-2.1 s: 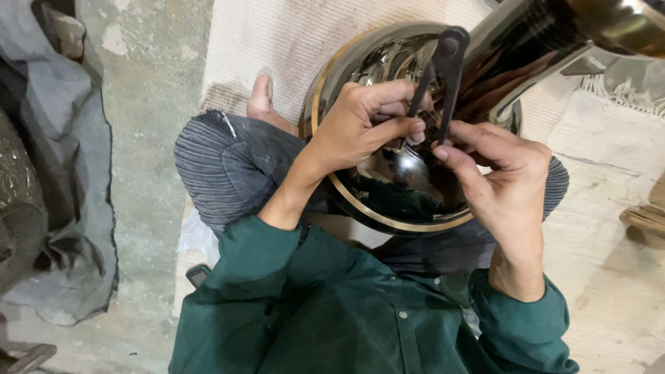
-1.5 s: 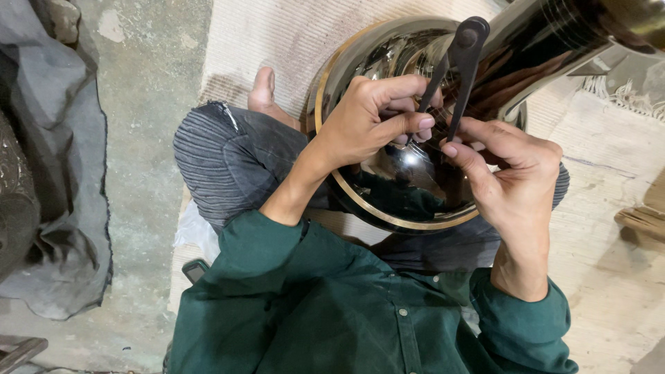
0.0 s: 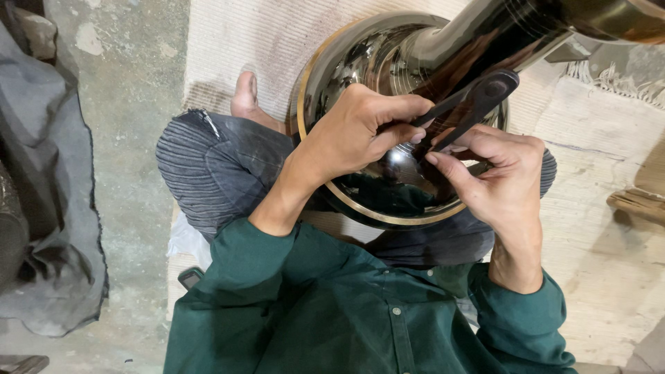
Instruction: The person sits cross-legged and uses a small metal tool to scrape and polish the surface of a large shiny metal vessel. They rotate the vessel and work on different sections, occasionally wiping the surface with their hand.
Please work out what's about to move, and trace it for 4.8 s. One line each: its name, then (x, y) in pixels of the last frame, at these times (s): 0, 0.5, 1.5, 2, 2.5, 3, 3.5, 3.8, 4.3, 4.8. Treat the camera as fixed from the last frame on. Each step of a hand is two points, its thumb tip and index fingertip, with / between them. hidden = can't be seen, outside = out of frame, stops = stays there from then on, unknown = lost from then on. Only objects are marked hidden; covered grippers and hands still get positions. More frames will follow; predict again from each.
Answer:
dark metal divider compass: (464, 108) (464, 108) (463, 107) (460, 114) (413, 276) (423, 302) (424, 301) (426, 295) (471, 290) (517, 261)
left hand: (425, 133)/(437, 106) (424, 133)/(437, 106) (419, 133)/(432, 105) (420, 143)/(438, 122) (406, 302)/(394, 287) (418, 325)/(406, 304) (419, 324)/(399, 308) (422, 319)/(399, 302) (466, 321)/(464, 309) (592, 113)/outside
right hand: (434, 155)/(437, 135) (435, 153)/(442, 141) (432, 153)/(446, 149) (435, 168)/(442, 147) (417, 306)/(411, 302) (408, 301)/(397, 305) (411, 302)/(399, 310) (414, 298)/(402, 300) (500, 289)/(451, 254) (524, 267)/(519, 247)

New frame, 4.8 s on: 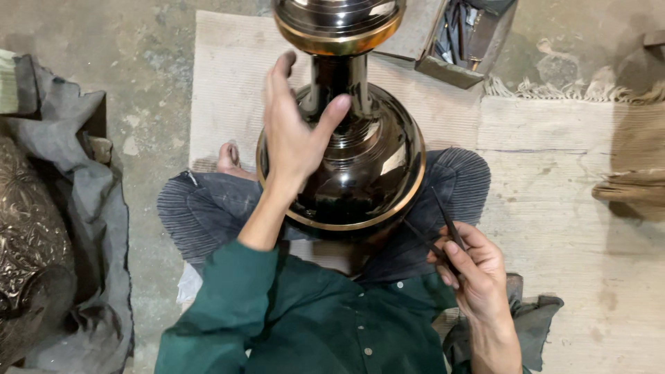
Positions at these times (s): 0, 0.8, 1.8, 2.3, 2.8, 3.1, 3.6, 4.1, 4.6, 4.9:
large shiny black metal vase with gold bands: (341, 123) (341, 131) (342, 130) (338, 131) (320, 118) (326, 122) (328, 122) (332, 124) (336, 125) (338, 125)
dark metal divider compass: (445, 241) (443, 244) (433, 234) (431, 218) (424, 184) (406, 158) (388, 153) (379, 152) (374, 150) (372, 150)
left hand: (346, 103)/(289, 57) (348, 84)/(353, 47) (358, 90)/(363, 48) (360, 87)/(361, 53) (325, 147)/(312, 144) (368, 204)/(356, 184) (372, 201)/(361, 165) stops
right hand: (451, 244)/(443, 229) (439, 255)/(444, 234) (428, 246)/(435, 225) (435, 221)/(435, 206) (425, 182)/(429, 160) (403, 171)/(404, 141) (390, 167)/(382, 139) (384, 167)/(375, 142) (381, 163)/(372, 141) (379, 162)/(367, 142)

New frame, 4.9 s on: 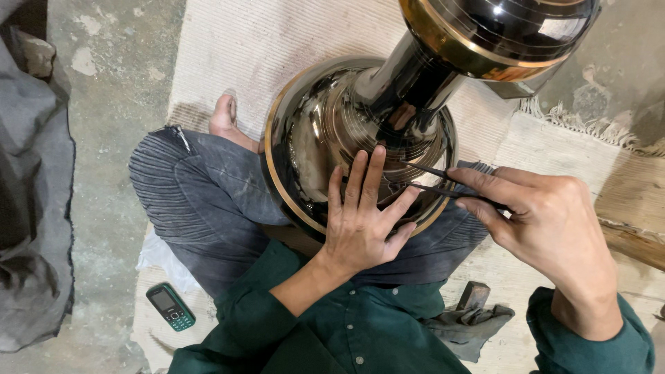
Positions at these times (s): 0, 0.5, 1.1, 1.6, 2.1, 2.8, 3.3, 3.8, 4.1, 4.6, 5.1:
dark metal divider compass: (457, 187) (437, 187) (422, 187) (437, 191) (442, 274) (446, 275) (459, 252) (475, 203) (468, 197) (468, 196) (460, 196)
left hand: (414, 225)/(419, 186) (331, 210)/(327, 204) (329, 186)/(337, 171) (406, 222)/(399, 223) (446, 297)/(430, 273) (444, 306)/(420, 298) (454, 296)/(438, 265) (421, 236)/(424, 203) (418, 233)/(423, 197) stops
right hand: (461, 205)/(454, 175) (440, 194)/(423, 173) (440, 189)/(405, 174) (436, 199)/(431, 182) (454, 272)/(461, 263) (453, 264)/(457, 258) (467, 257)/(469, 241) (468, 220)/(481, 183) (465, 214)/(472, 176) (467, 217)/(466, 176) (463, 215)/(456, 182)

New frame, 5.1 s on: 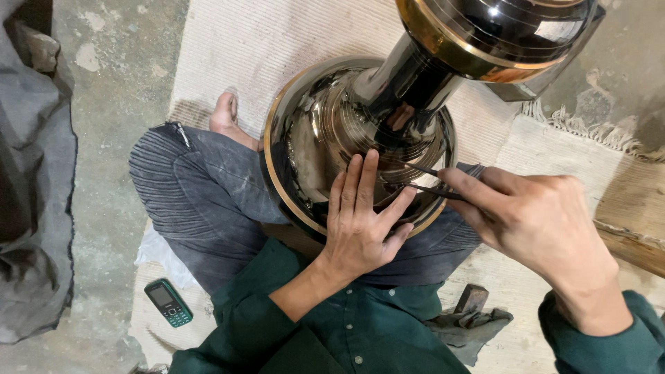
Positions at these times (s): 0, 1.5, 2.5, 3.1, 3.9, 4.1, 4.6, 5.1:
large shiny black metal vase with gold bands: (388, 114) (382, 121) (384, 120) (379, 118) (376, 120) (376, 120) (375, 119) (366, 130)
dark metal divider compass: (452, 187) (440, 197) (434, 192) hidden hidden hidden hidden hidden
left hand: (411, 225)/(413, 191) (332, 208)/(318, 180) (331, 211)/(317, 182) (331, 211)/(317, 180) (334, 211)/(318, 181) (334, 210)/(318, 181) (335, 209)/(319, 180) (328, 265)/(335, 230)
right hand: (454, 206)/(447, 173) (459, 211)/(432, 205) (475, 197)/(420, 193) (423, 188)/(395, 180) (417, 192)/(396, 185) (421, 190)/(402, 187) (414, 190)/(393, 183) (410, 189)/(391, 177)

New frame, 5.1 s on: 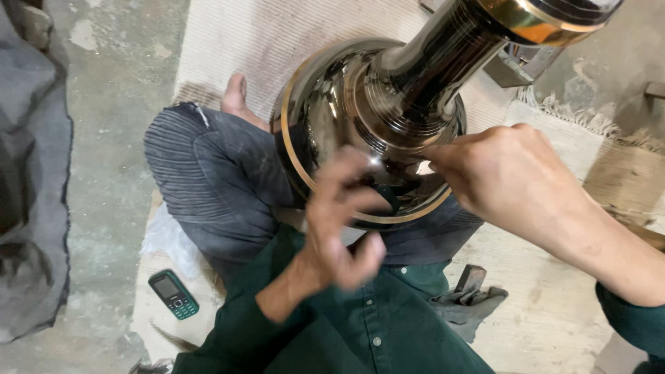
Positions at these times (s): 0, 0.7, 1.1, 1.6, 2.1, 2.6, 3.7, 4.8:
left hand: (379, 235)/(384, 201) outside (406, 342)/(396, 316) (368, 273)/(353, 263) (368, 265)/(356, 257) (368, 264)/(360, 255) (376, 274)/(370, 264) (407, 204)/(403, 156)
right hand: (453, 163)/(431, 151) (451, 170)/(434, 158) (454, 170)/(440, 171) (447, 177)/(433, 171) (444, 162)/(428, 162) (451, 173)/(424, 169) (441, 162)/(434, 153) (438, 171)/(426, 139)

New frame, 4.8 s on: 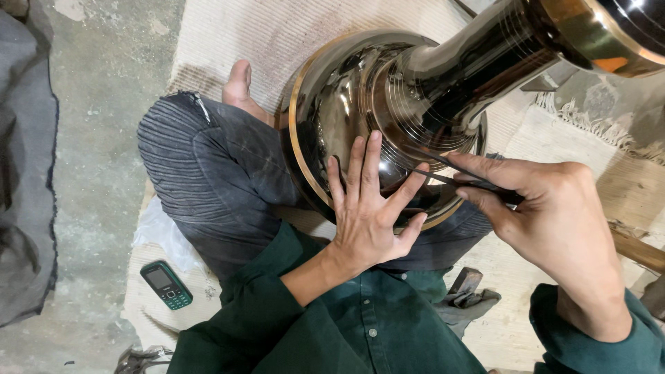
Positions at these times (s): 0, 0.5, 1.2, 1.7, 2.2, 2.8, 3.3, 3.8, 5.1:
large shiny black metal vase with gold bands: (426, 99) (426, 98) (426, 98) (439, 100) (432, 103) (433, 101) (432, 101) (450, 102) (456, 103)
dark metal divider compass: (473, 181) (474, 182) (469, 179) (491, 182) (480, 190) (478, 184) (471, 182) hidden hidden
right hand: (469, 192)/(460, 156) (470, 193)/(457, 157) (469, 192)/(451, 150) (487, 199)/(487, 144) (480, 209)/(469, 160) (478, 198)/(465, 159) (478, 197)/(452, 151) (474, 189)/(463, 177) (466, 174)/(459, 177)

